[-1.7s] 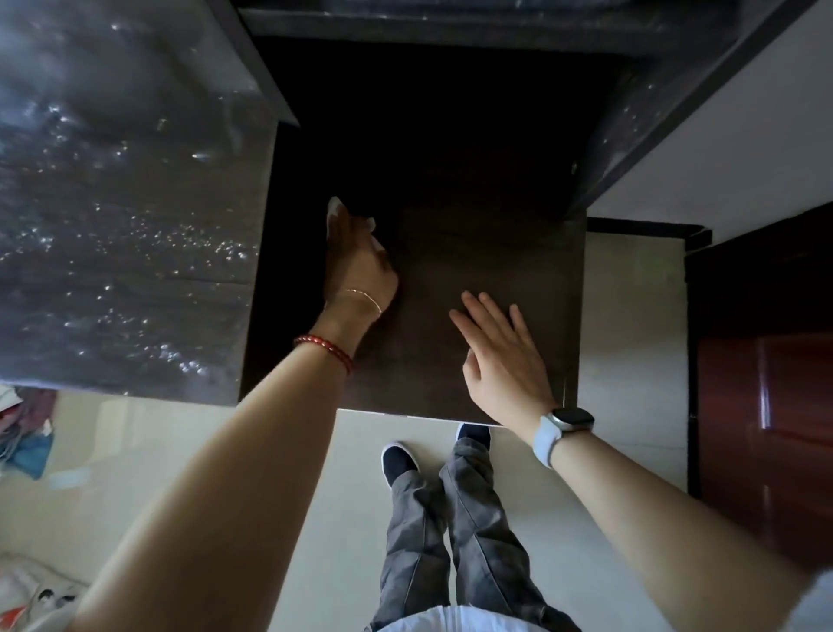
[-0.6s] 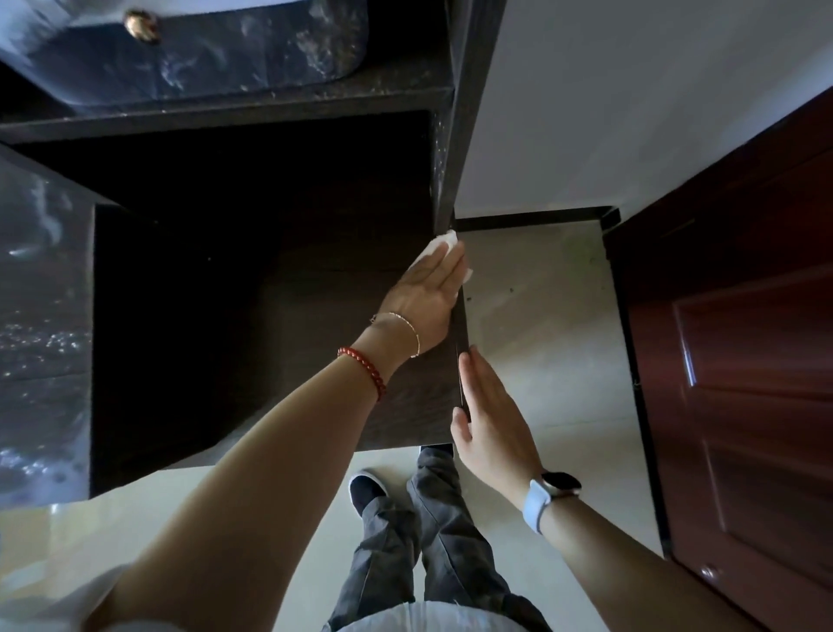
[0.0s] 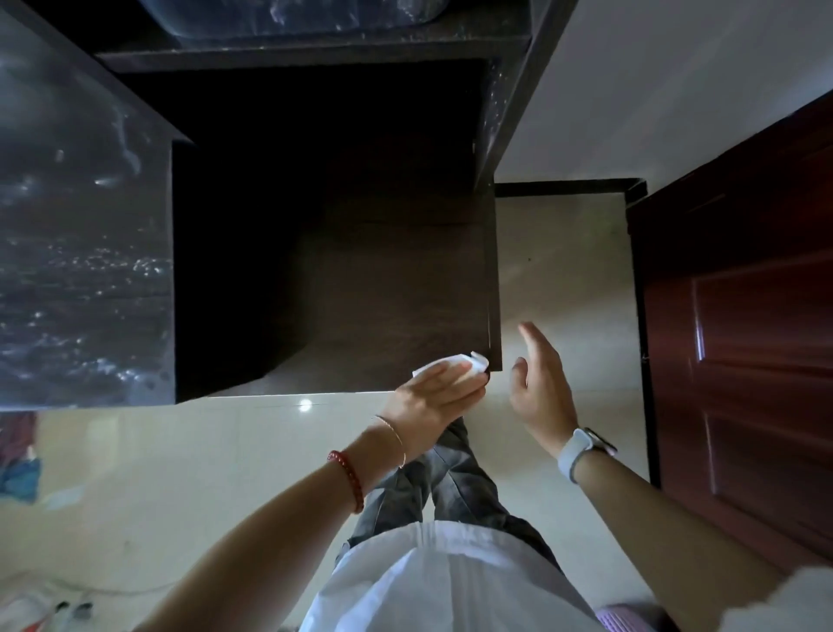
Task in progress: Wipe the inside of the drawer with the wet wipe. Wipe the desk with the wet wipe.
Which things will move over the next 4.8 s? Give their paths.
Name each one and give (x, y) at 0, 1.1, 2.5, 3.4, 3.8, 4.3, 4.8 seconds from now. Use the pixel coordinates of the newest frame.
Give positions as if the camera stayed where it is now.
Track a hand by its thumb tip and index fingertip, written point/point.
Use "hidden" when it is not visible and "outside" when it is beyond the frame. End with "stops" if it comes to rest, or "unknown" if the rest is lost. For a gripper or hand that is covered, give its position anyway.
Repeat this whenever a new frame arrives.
white wet wipe: (454, 366) (33, 305) (111, 91) (112, 43) (101, 155) outside outside
left hand: (441, 408)/(477, 394) outside outside outside outside outside outside
right hand: (519, 359)/(521, 324) (60, 313)/(61, 310) (111, 130)/(103, 77) (80, 37)/(139, 11) (38, 161)/(134, 153) outside outside

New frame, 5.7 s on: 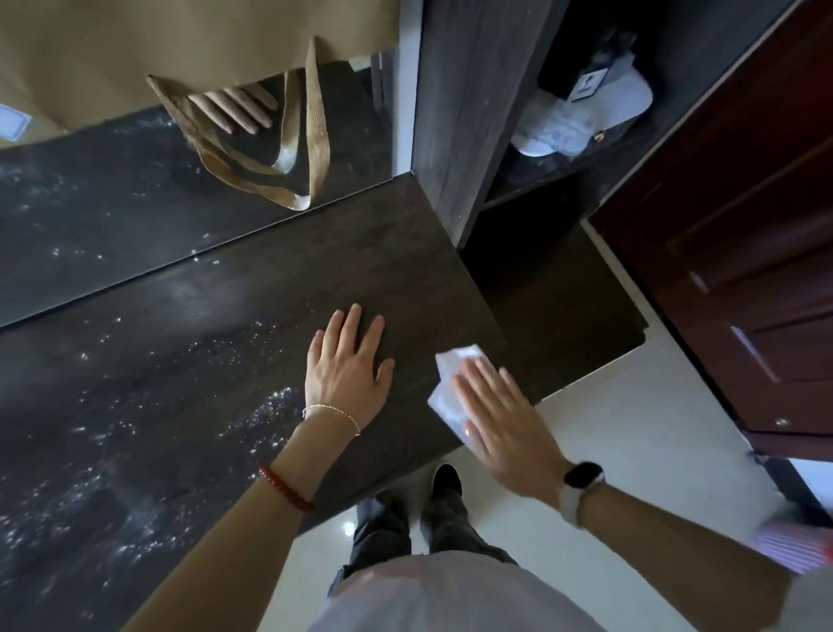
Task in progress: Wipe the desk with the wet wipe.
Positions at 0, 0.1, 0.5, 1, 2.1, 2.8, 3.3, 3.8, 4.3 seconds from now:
white wet wipe: (457, 388) (463, 416) (428, 370) (384, 381) (213, 493) (267, 332) (256, 283) (200, 291) (108, 324)
left hand: (388, 355)/(376, 312) (391, 357)/(376, 314) (378, 352)/(365, 321) (132, 588)/(91, 559) outside (163, 516)/(129, 487) (186, 505)/(147, 482) stops
right hand: (468, 411)/(463, 372) (481, 442)/(466, 401) (429, 399)/(431, 358) (366, 418)/(390, 373) (201, 535)/(216, 477) (273, 356)/(267, 319) (263, 311)/(254, 274) (202, 319)/(203, 284) (116, 341)/(92, 304)

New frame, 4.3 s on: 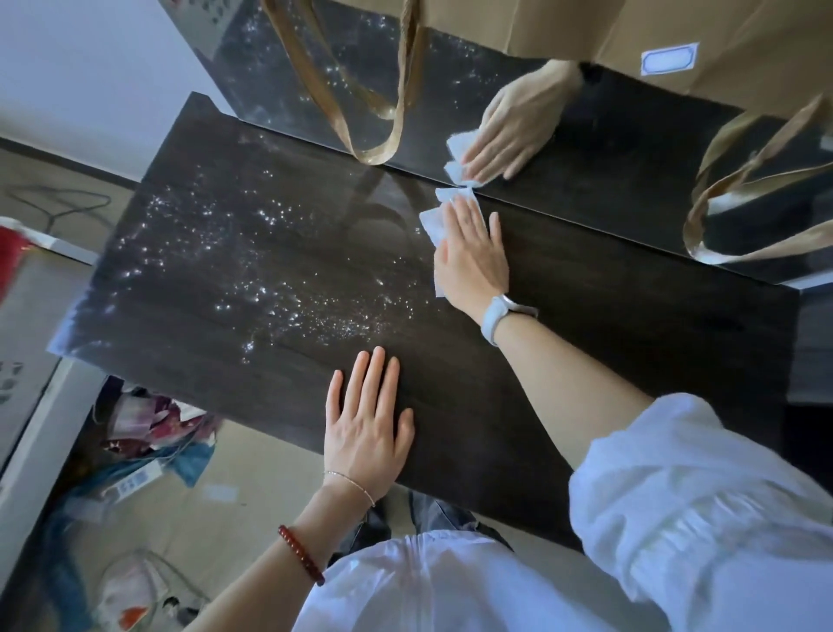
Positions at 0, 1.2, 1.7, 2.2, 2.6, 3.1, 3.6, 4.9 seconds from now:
white wet wipe: (449, 222) (218, 333) (175, 321) (163, 336) (59, 306) (144, 300) (185, 298) (177, 318)
left hand: (402, 405)/(388, 361) (164, 363)/(149, 323) (103, 356)/(108, 319) (223, 373)/(217, 328) (125, 326)/(97, 284) (170, 335)/(172, 294) (206, 338)/(229, 296) (195, 356)/(219, 320)
right hand: (445, 239)/(451, 198) (199, 371)/(228, 323) (155, 355)/(188, 318) (304, 373)/(327, 340) (302, 369)/(326, 338) (304, 367)/(335, 333) (307, 364)/(335, 332) (346, 366)/(370, 335)

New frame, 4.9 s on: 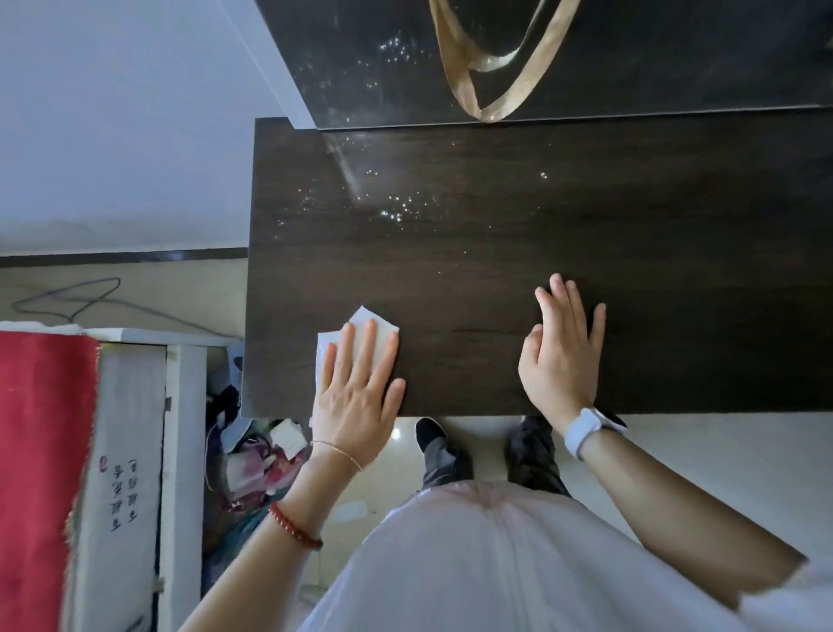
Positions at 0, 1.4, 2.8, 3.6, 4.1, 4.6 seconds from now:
white wet wipe: (354, 343) (510, 159) (340, 163) (573, 142) (743, 138) (589, 246)
left hand: (393, 370)/(385, 332) (549, 184)/(526, 147) (346, 172)/(347, 153) (605, 176)/(584, 127) (764, 182)/(762, 129) (600, 288)/(596, 251)
right hand: (542, 326)/(540, 292) (682, 259)/(688, 225) (490, 250)/(506, 222) (651, 296)/(657, 252) (735, 309)/(754, 267) (690, 307)/(711, 272)

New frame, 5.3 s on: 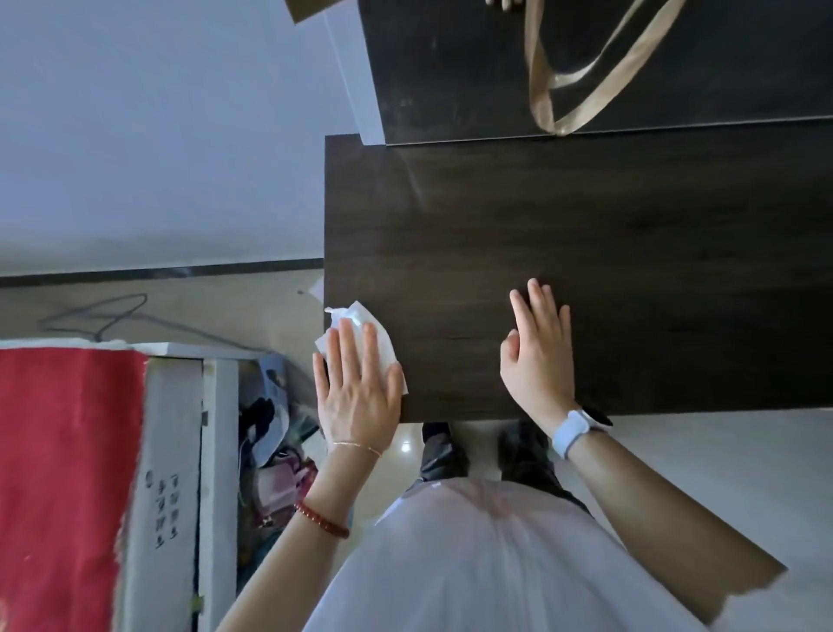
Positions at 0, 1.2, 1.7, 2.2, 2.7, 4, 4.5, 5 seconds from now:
white wet wipe: (358, 339) (367, 291) (583, 371) (800, 359) (523, 396) (410, 403) (478, 387) (763, 398)
left hand: (393, 363)/(365, 326) (400, 312)/(367, 276) (638, 403)/(578, 361) (821, 410)/(782, 368) (552, 422)/(511, 376) (419, 411)/(393, 374) (481, 425)/(495, 386) (754, 376)/(774, 395)
right hand: (517, 334)/(516, 294) (540, 358)/(524, 321) (765, 416)/(742, 371) outside (700, 422)/(677, 382) (597, 428)/(577, 383) (603, 430)/(574, 390) (823, 455)/(810, 414)

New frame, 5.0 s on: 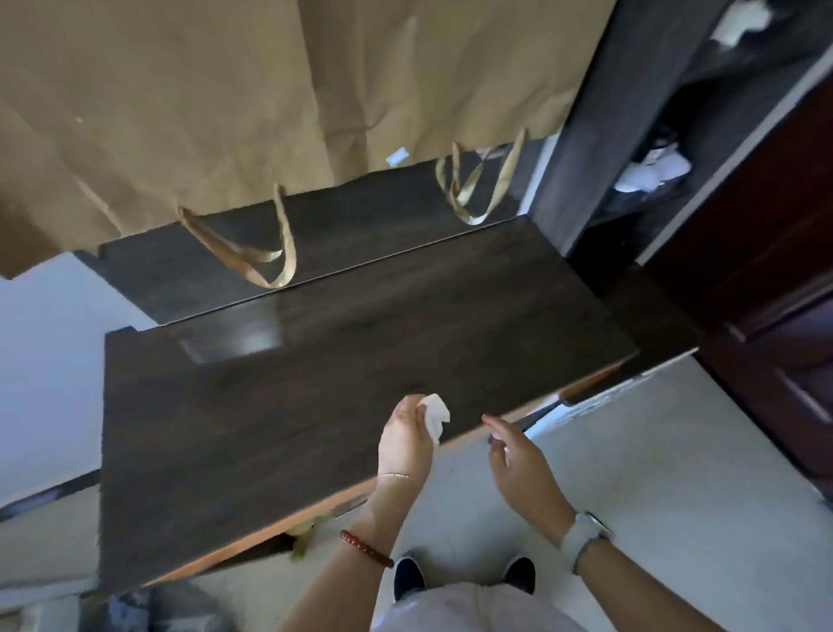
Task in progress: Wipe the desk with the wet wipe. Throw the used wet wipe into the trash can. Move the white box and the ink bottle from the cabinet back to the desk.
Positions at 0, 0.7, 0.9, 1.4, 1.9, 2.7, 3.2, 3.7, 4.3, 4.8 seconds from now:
white wet wipe: (433, 416) outside outside outside outside hidden hidden hidden hidden hidden
left hand: (422, 403)/(438, 411) outside outside outside outside outside outside (797, 325)/(769, 295) (668, 162)/(635, 122) (659, 155)/(627, 133)
right hand: (489, 440)/(479, 415) outside outside outside outside outside outside outside (682, 150)/(674, 118) (669, 157)/(661, 141)

